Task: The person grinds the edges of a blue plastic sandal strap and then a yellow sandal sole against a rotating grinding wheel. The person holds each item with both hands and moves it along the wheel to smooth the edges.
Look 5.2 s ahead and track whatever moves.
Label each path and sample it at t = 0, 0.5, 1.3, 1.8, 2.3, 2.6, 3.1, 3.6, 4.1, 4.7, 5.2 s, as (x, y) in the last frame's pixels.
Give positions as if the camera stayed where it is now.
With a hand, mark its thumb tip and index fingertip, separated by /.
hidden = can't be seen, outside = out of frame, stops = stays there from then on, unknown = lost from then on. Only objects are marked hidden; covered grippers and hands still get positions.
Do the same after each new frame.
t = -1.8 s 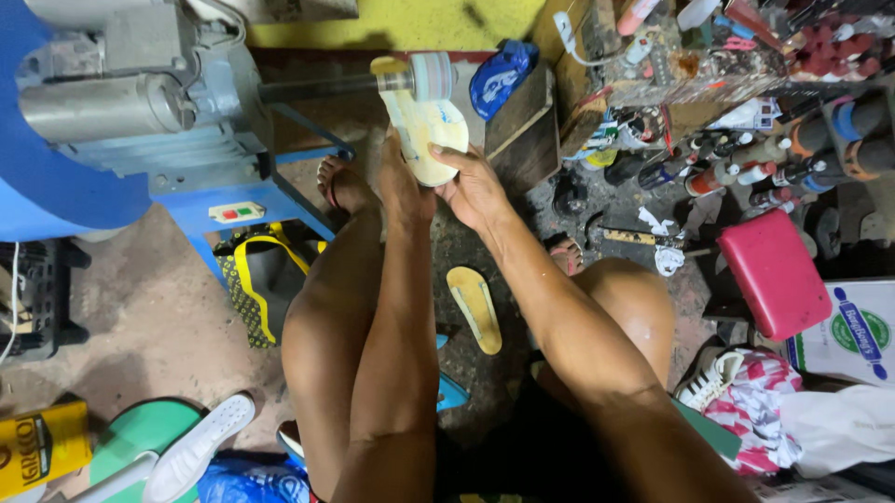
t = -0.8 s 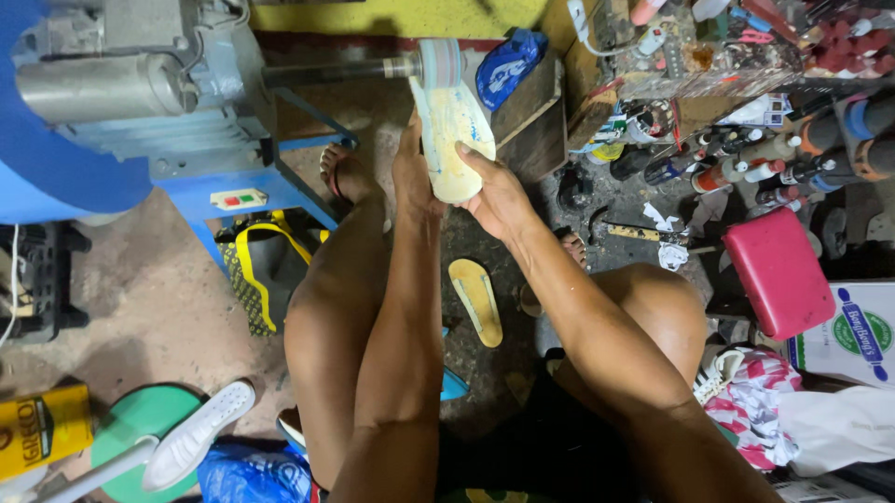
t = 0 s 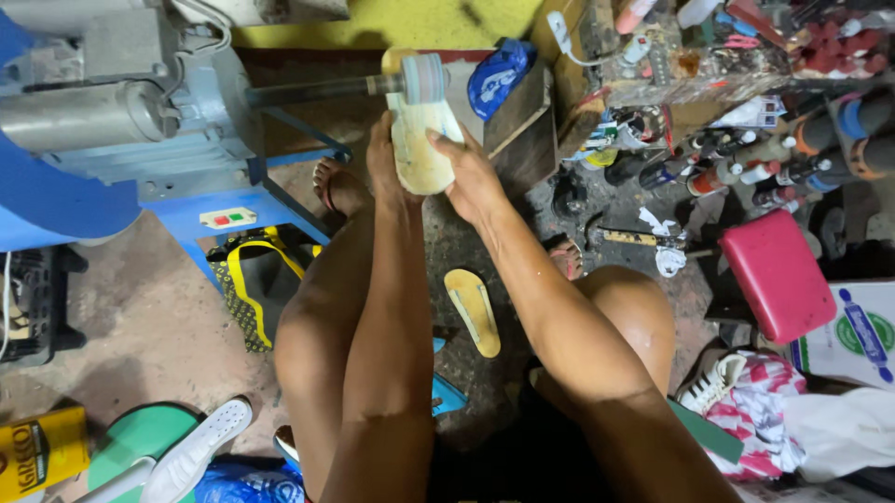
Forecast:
pale yellow sandal sole: (420, 123) (420, 128) (430, 153) (435, 160) (433, 175) (430, 162) (433, 177) (432, 169) (436, 180) (448, 183) (448, 156)
left hand: (384, 99)/(414, 84) (383, 104)/(415, 93) (392, 116)/(422, 105) (396, 120)/(427, 111) (405, 120)/(415, 105) (393, 110)/(401, 83) (403, 140)/(409, 114) (401, 121)/(408, 97) (409, 138)/(410, 109) (407, 144)/(415, 121) (408, 112)/(407, 88)
right hand: (424, 120)/(419, 98) (427, 127)/(420, 105) (436, 157)/(438, 135) (443, 168)/(444, 141) (421, 141)/(417, 115) (414, 119)/(406, 90) (423, 146)/(415, 117) (404, 114)/(400, 96) (413, 134)/(404, 96) (430, 142)/(427, 134) (433, 107)/(421, 113)

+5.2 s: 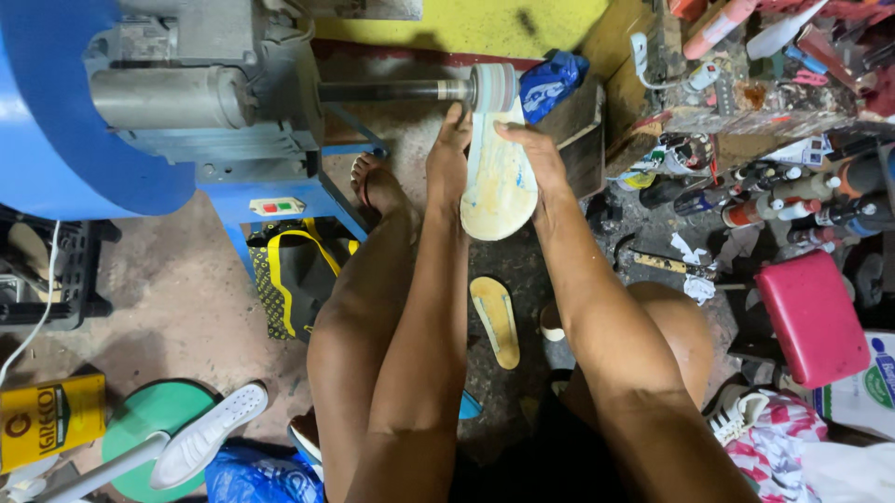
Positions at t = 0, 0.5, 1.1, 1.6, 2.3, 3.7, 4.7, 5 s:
pale yellow sandal sole: (498, 165) (497, 188) (499, 181) (502, 201) (505, 205) (480, 175) (481, 200) (486, 182)
left hand: (463, 117)/(463, 92) (468, 144)/(465, 111) (469, 132)/(466, 98) (471, 157)/(469, 125) (468, 150)/(474, 142) (452, 126)/(460, 114) (448, 161)/(457, 148) (455, 139)/(465, 126)
right hand: (493, 115)/(477, 120) (493, 142)/(476, 137) (494, 135)/(471, 135) (496, 165)/(482, 146) (520, 216)/(511, 200) (482, 132)/(469, 117) (478, 150)/(467, 127) (479, 122)/(462, 119)

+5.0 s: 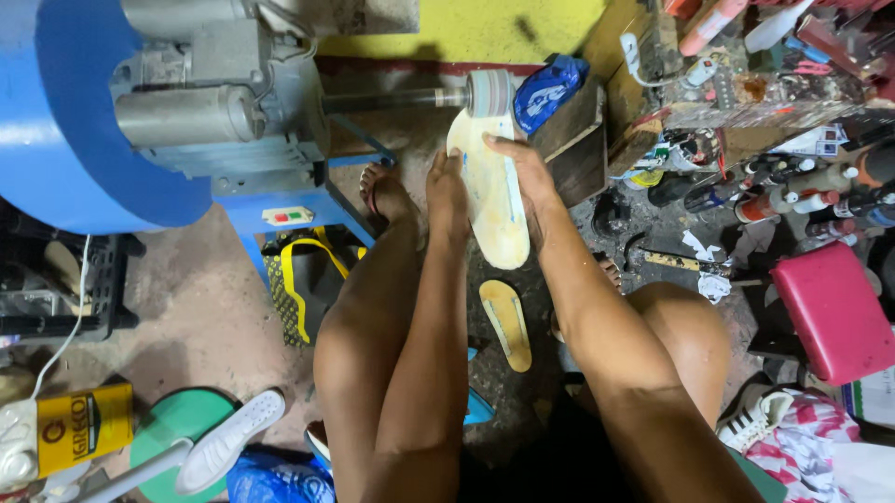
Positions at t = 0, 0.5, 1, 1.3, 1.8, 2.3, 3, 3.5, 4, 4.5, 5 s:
pale yellow sandal sole: (488, 186) (473, 246) (460, 267) stops
yellow sandal sole: (506, 324) (506, 324) (504, 314) (509, 283) (538, 260) (504, 229) (474, 170) (482, 193) (493, 173) (494, 195) (493, 181)
left hand: (457, 145)/(467, 132) (465, 199)/(453, 197) (433, 177)/(456, 207) (448, 195)/(445, 205) (534, 219)/(535, 212) (485, 164)/(494, 163) (438, 121)/(450, 111) (453, 141)/(461, 131) (460, 119)/(468, 102) (471, 137)/(481, 127) (456, 113)/(463, 98)
right hand: (478, 127)/(462, 125) (503, 221)/(511, 216) (487, 322)/(503, 305) (488, 278)/(492, 275) (539, 212)/(534, 193) (497, 190)/(491, 165) (468, 131)/(453, 120) (478, 156)/(464, 144) (484, 128)/(464, 132) (488, 152)/(480, 139) (485, 122)/(464, 126)

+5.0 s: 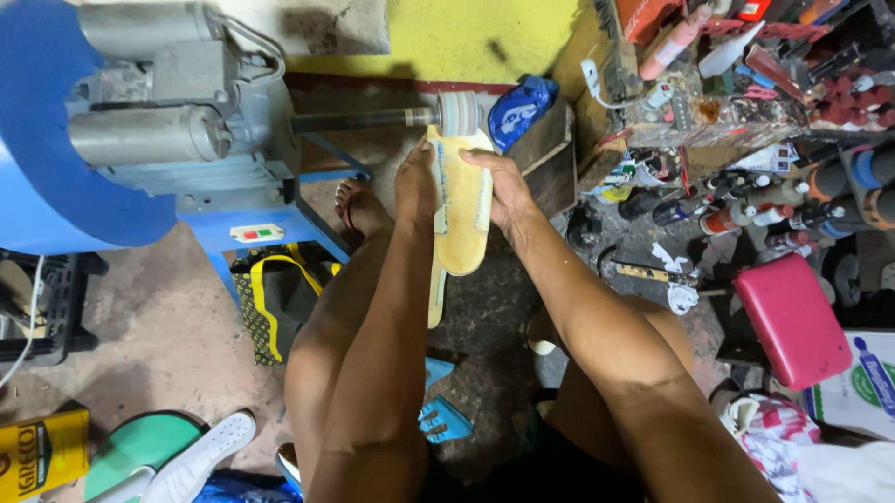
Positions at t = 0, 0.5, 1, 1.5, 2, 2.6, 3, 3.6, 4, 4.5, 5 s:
yellow sandal sole: (463, 198) (468, 212) (469, 188) (479, 196) (480, 212) (471, 204) (456, 148) (435, 119) (437, 115) (435, 144) (438, 121)
left hand: (428, 131)/(436, 116) (434, 155)/(444, 138) (442, 133)/(441, 113) (442, 149)/(441, 124) (448, 161)/(441, 132) (409, 163)/(403, 146) (451, 180)/(453, 164) (416, 137)/(423, 122) (424, 143)/(426, 121) (411, 153)/(430, 144) (411, 129)/(434, 117)
right hand: (456, 141)/(436, 144) (466, 164)/(449, 165) (472, 133)/(453, 134) (479, 145)/(460, 148) (475, 162)/(456, 161) (486, 173)/(510, 147) (446, 175)/(444, 169) (447, 140)/(441, 123) (454, 151)/(444, 128) (453, 168)/(444, 146) (456, 143)/(446, 127)

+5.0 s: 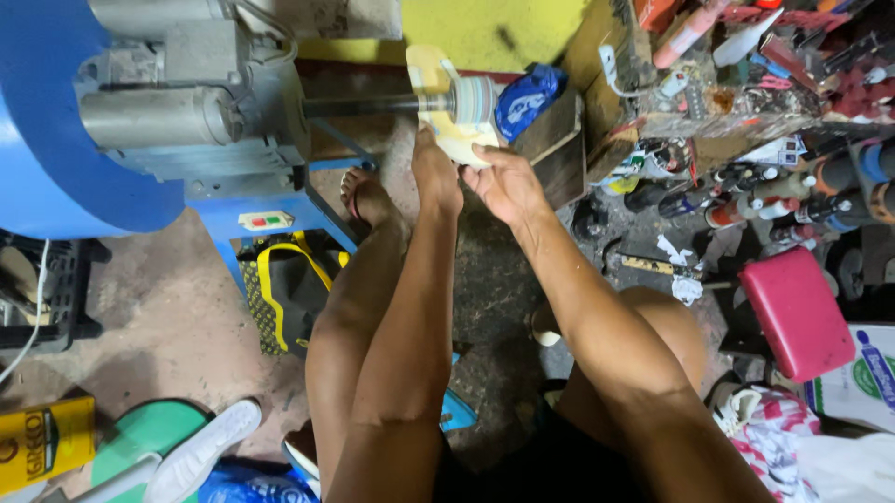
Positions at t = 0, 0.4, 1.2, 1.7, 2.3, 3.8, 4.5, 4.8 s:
yellow sandal sole: (449, 109) (456, 132) (456, 122) (460, 153) (460, 135) (464, 185) (465, 178) (469, 187)
left hand: (421, 117)/(443, 105) (416, 133)/(438, 121) (422, 102)/(445, 88) (422, 131)/(446, 128) (421, 106)/(449, 98) (428, 134)/(443, 122) (426, 117)/(437, 100) (436, 133)/(440, 114)
right hand: (468, 132)/(457, 115) (472, 169)/(463, 137) (451, 133)/(448, 111) (458, 178)/(455, 144) (456, 139)/(440, 121) (457, 180)/(453, 142) (449, 145)/(449, 108) (456, 166)/(454, 121)

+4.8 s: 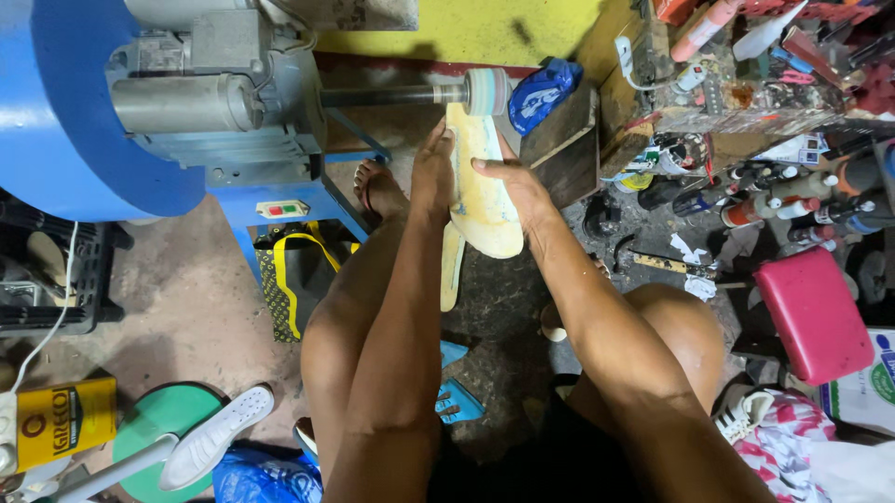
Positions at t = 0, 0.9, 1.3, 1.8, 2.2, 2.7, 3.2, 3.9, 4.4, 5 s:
yellow sandal sole: (481, 179) (486, 188) (493, 178) (516, 120) (493, 122) (490, 148) (494, 126) (493, 157) (499, 155) (500, 178)
left hand: (450, 125)/(454, 106) (459, 137)/(465, 119) (460, 126)/(470, 112) (460, 115)/(489, 103) (452, 123)/(469, 112) (443, 135)/(479, 113) (449, 99)/(492, 84) (447, 122)/(488, 104) (469, 112)/(499, 96) (473, 134)/(495, 115)
right hand: (469, 157)/(468, 113) (469, 147)/(464, 110) (485, 189)/(477, 173) (493, 134)/(490, 116) (480, 138)/(467, 121) (485, 180)/(474, 158) (483, 150)/(473, 132) (492, 193)/(485, 169) (499, 189)/(489, 168) (498, 215)/(484, 195)

